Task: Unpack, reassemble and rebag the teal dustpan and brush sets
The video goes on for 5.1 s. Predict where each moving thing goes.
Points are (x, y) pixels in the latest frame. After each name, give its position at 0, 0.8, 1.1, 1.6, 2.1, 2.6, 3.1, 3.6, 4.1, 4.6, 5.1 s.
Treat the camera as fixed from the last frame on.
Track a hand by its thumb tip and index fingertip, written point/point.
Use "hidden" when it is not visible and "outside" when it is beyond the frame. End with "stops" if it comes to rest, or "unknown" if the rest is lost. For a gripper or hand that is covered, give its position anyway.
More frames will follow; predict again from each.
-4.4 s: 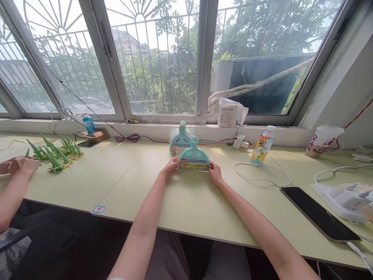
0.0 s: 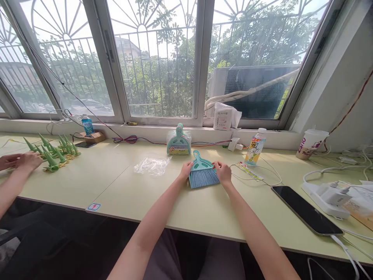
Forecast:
teal dustpan: (203, 172) (198, 173) (190, 174) (190, 173) (218, 183) (214, 181) (214, 182) (214, 182) (217, 171) (198, 163) (199, 165)
teal hand brush with blue bristles: (202, 172) (225, 170) (220, 180) (222, 182) (214, 178) (214, 179) (214, 180) (214, 180) (212, 171) (197, 163) (198, 165)
colorful paper label card: (249, 172) (249, 172) (249, 172) (249, 172) (249, 172) (249, 172) (249, 172) (249, 172) (249, 172) (250, 175) (228, 166)
left hand: (196, 162)/(197, 167) (189, 164)/(192, 163) (182, 165)/(183, 166) (179, 166)/(179, 167) (202, 173)/(202, 177) (193, 170)/(199, 171) (194, 174)/(199, 175) (193, 175)/(199, 175) (209, 167)/(207, 162) (190, 160)/(191, 161) (195, 164)/(195, 162)
right hand: (215, 163)/(211, 166) (224, 159)/(219, 164) (222, 167)/(222, 172) (218, 175)/(221, 176) (211, 172)/(212, 172) (206, 174)/(207, 174) (207, 174)/(208, 175) (206, 175)/(208, 175) (210, 164)/(212, 164) (234, 170)/(239, 166) (228, 170)/(226, 167)

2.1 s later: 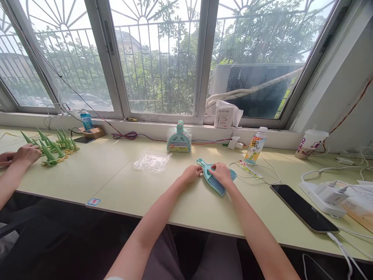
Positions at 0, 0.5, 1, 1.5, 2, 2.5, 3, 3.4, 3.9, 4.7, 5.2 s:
teal dustpan: (218, 180) (214, 179) (214, 179) (214, 180) (217, 168) (198, 161) (199, 163) (198, 162) (198, 159) (202, 159) (205, 160)
teal hand brush with blue bristles: (213, 176) (214, 176) (214, 177) (213, 177) (212, 168) (197, 161) (198, 163) (197, 162) (194, 156) (199, 156) (202, 157)
colorful paper label card: (249, 170) (249, 170) (249, 170) (249, 170) (249, 170) (249, 174) (228, 164) (221, 165) (198, 163) (205, 165) (209, 164)
left hand: (201, 170)/(202, 174) (193, 168)/(199, 169) (193, 171)/(198, 173) (193, 173)/(199, 173) (209, 165)/(208, 159) (190, 158)/(191, 158) (196, 162)/(195, 159) (193, 163)/(193, 160) (193, 157)/(196, 157) (198, 164)/(198, 159) (168, 161)/(167, 155)
right hand: (211, 169)/(212, 169) (206, 172)/(207, 172) (206, 172)/(208, 173) (206, 173)/(208, 173) (211, 162)/(212, 162) (233, 168)/(238, 164) (228, 168)/(225, 165) (227, 167)/(222, 165) (205, 165)/(197, 164) (206, 164)/(208, 162) (210, 163)/(212, 161)

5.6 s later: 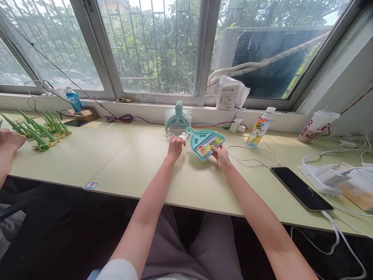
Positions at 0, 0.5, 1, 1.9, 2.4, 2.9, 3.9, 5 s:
teal dustpan: (206, 144) (204, 145) (197, 152) (203, 143) (205, 141) (204, 140) (209, 135) (211, 137)
teal hand brush with blue bristles: (202, 141) (201, 143) (194, 150) (200, 140) (201, 138) (201, 136) (207, 131) (208, 133)
colorful paper label card: (209, 147) (208, 149) (203, 154) (207, 146) (208, 145) (208, 144) (213, 142) (215, 143)
clear plastic bag: (176, 135) (174, 145) (174, 139) (186, 130) (194, 132) (195, 131) (205, 130) (208, 132)
left hand: (180, 144)/(187, 148) (180, 145)/(182, 143) (169, 143)/(174, 139) (179, 131)/(164, 127) (196, 144)/(198, 141) (195, 139)/(198, 138) (207, 145)/(194, 132) (201, 147)/(207, 141)
right hand: (211, 146)/(214, 144) (210, 148)/(212, 145) (205, 152)/(206, 148) (208, 146)/(211, 143) (209, 144)/(212, 143) (210, 143)/(211, 142) (213, 142)/(216, 141) (214, 142)/(217, 142)

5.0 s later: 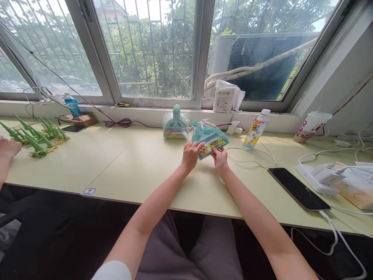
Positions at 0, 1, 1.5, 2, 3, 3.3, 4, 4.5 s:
teal dustpan: (209, 140) (207, 140) (204, 139) (202, 139) (208, 138) (203, 140) (201, 140) (207, 139)
teal hand brush with blue bristles: (206, 136) (205, 137) (200, 136) (200, 136) (206, 134) (201, 136) (197, 136) (204, 135)
left hand: (199, 149)/(205, 144) (198, 150)/(205, 149) (200, 152)/(207, 150) (204, 154)/(212, 150) (193, 138)/(199, 135) (182, 132)/(199, 134) (191, 135)/(202, 137) (204, 146)/(204, 140)

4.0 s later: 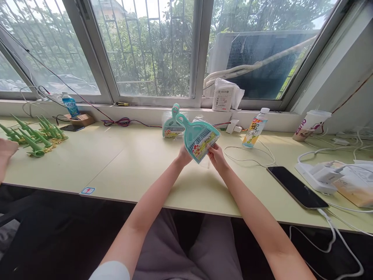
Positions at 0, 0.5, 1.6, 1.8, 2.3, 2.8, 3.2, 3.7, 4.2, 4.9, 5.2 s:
teal dustpan: (200, 139) (206, 138) (196, 139) (198, 142) (201, 145) (206, 141) (201, 141) (202, 143) (228, 146) (233, 147) (233, 147)
teal hand brush with blue bristles: (196, 135) (203, 134) (193, 135) (196, 138) (200, 141) (206, 138) (202, 137) (202, 139) (230, 143) (235, 144) (235, 144)
colorful paper label card: (204, 145) (207, 143) (197, 144) (199, 148) (202, 152) (207, 147) (202, 147) (200, 149) (225, 149) (230, 149) (230, 149)
clear plastic bag: (200, 139) (206, 138) (196, 138) (197, 141) (201, 144) (206, 141) (201, 140) (202, 142) (228, 145) (233, 146) (233, 146)
left hand: (189, 135)/(201, 136) (203, 145)/(203, 139) (187, 142)/(192, 141) (191, 146)/(197, 145) (195, 156)/(200, 152) (199, 150)/(198, 142) (192, 146)/(191, 145) (191, 147)/(190, 144) (188, 146)/(189, 145) (185, 151)/(181, 143) (182, 144)/(179, 134)
right hand: (207, 144)/(207, 141) (210, 144)/(212, 141) (212, 144)/(216, 134) (213, 142)/(213, 143) (213, 145)/(218, 140) (216, 145)/(220, 142) (213, 144)/(215, 141) (208, 149)/(212, 143) (232, 148)/(239, 145) (221, 146)/(223, 137) (208, 153)/(203, 149)

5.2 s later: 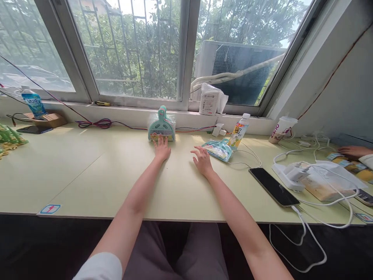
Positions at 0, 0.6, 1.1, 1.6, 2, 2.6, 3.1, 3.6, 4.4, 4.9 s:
teal dustpan and brush set: (161, 128) (164, 132) (182, 152) (185, 155) (180, 150) (174, 145) (183, 153) (184, 154) (186, 155) (186, 158)
clear plastic bag: (161, 126) (164, 130) (182, 151) (185, 155) (180, 154) (174, 145) (183, 151) (184, 152) (180, 152) (164, 144)
left hand: (169, 148)/(166, 137) (170, 150)/(170, 149) (187, 168)/(189, 168) (187, 168)/(190, 169) (170, 148)/(168, 144) (170, 150)/(170, 146) (176, 155)/(180, 154) (173, 152)/(180, 156) (164, 144)/(165, 145) (151, 142)/(152, 144)
right hand: (195, 157)/(190, 153) (195, 159)/(190, 158) (193, 157)/(195, 151) (194, 155)/(195, 150) (192, 153)/(194, 147) (186, 153)/(184, 159) (194, 151)/(196, 150) stops

